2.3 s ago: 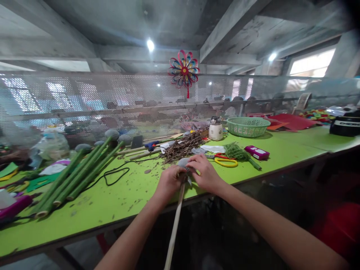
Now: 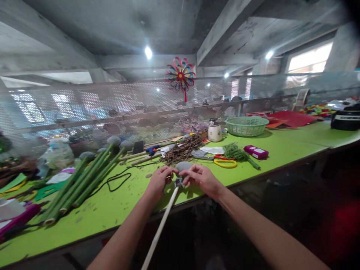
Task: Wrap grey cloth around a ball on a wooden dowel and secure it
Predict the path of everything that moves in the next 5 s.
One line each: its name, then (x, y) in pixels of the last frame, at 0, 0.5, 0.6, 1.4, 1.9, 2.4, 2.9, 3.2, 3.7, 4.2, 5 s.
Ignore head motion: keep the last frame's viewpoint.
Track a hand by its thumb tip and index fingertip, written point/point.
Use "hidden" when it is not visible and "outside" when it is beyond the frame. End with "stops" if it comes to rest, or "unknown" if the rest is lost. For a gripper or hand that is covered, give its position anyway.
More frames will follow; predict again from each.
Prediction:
left hand: (174, 169)/(175, 173) (175, 170)/(170, 175) (175, 170)/(170, 175) (173, 172)/(169, 177) (174, 166)/(173, 172) (180, 171)/(181, 176) (179, 171)/(181, 176) (179, 171)/(177, 180) (174, 170)/(179, 173) (177, 169)/(175, 173) (180, 177)/(180, 171)
right hand: (189, 173)/(190, 176) (186, 177)/(190, 179) (187, 177)/(190, 179) (190, 179)/(190, 181) (187, 178)/(189, 180) (181, 166)/(182, 169) (174, 157)/(168, 158) (179, 172)/(172, 172) (181, 172)/(179, 174) (179, 174)/(177, 178) (182, 174)/(180, 179)

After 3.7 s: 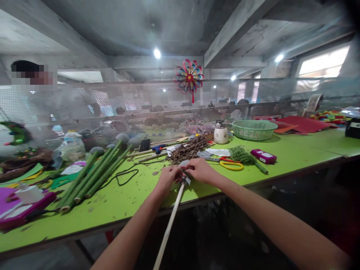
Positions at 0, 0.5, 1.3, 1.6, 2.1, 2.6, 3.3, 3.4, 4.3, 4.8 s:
left hand: (181, 169)/(186, 171) (184, 168)/(182, 171) (187, 175)/(187, 170) (181, 172)/(177, 168) (180, 169)/(178, 169) (185, 177)/(192, 174) (185, 176)/(189, 176) (184, 176)/(188, 176) (184, 178)/(189, 177) (184, 177)/(186, 178)

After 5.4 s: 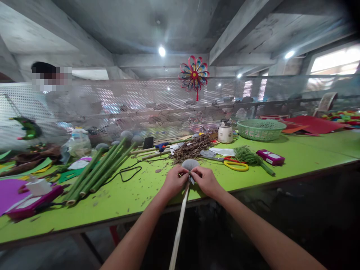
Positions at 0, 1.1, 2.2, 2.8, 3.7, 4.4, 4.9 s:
left hand: (187, 174)/(189, 176) (187, 173)/(188, 174) (188, 173)/(187, 175) (181, 172)/(180, 174) (182, 172)/(182, 171) (178, 172)/(174, 179) (170, 176)/(172, 177)
right hand: (192, 173)/(190, 177) (192, 174)/(190, 178) (193, 172)/(191, 176) (197, 173)/(196, 177) (197, 174)/(196, 178) (200, 174)/(198, 176) (198, 180)/(198, 184)

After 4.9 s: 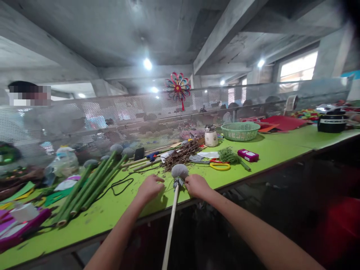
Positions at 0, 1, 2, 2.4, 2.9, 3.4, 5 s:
wooden dowel with grey cloth-wrapped ball: (177, 190) (171, 175) (157, 182) (156, 180) (162, 181) (164, 182) (161, 195)
left hand: (161, 185)/(163, 185) (171, 178)/(172, 176) (156, 171)/(161, 172) (156, 169)/(160, 170) (161, 168)/(165, 172) (170, 173)/(169, 175) unknown
right hand: (187, 185)/(188, 188) (170, 169)/(167, 174) (158, 188)/(159, 188) (167, 172)/(166, 178) (164, 176)/(163, 172) (171, 166)/(173, 173) (166, 190)/(160, 186)

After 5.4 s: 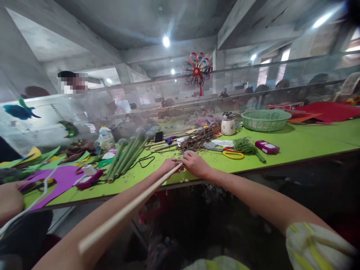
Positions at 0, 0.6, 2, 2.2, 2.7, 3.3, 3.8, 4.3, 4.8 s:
wooden dowel with grey cloth-wrapped ball: (178, 167) (176, 141) (179, 150) stops
right hand: (182, 165)/(183, 164) (178, 147)/(177, 149) (184, 158)/(179, 159) (183, 159)/(178, 160) (182, 158)/(176, 157) (182, 161)/(177, 163) (182, 160)/(178, 162) stops

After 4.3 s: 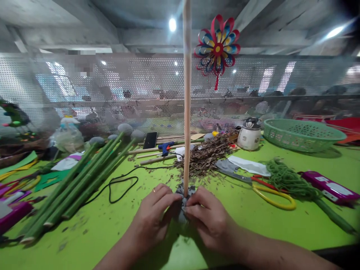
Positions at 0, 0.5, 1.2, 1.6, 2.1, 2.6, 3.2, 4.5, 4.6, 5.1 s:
left hand: (174, 207)/(184, 202) (183, 195)/(182, 196) (183, 202)/(188, 193) (184, 206)/(189, 193) (182, 205)/(188, 195) (183, 208)/(191, 195) (184, 205)/(190, 192) (184, 206)/(188, 196) (184, 208)/(188, 198) (183, 209)/(188, 197)
right hand: (192, 215)/(185, 219) (191, 216)/(182, 219) (200, 201)/(195, 204) (188, 193)/(183, 196) (194, 188)/(197, 194) (187, 194)/(184, 195) (188, 191)/(192, 196) (196, 162)/(203, 174) (187, 150)/(189, 155) (158, 149)/(161, 146)

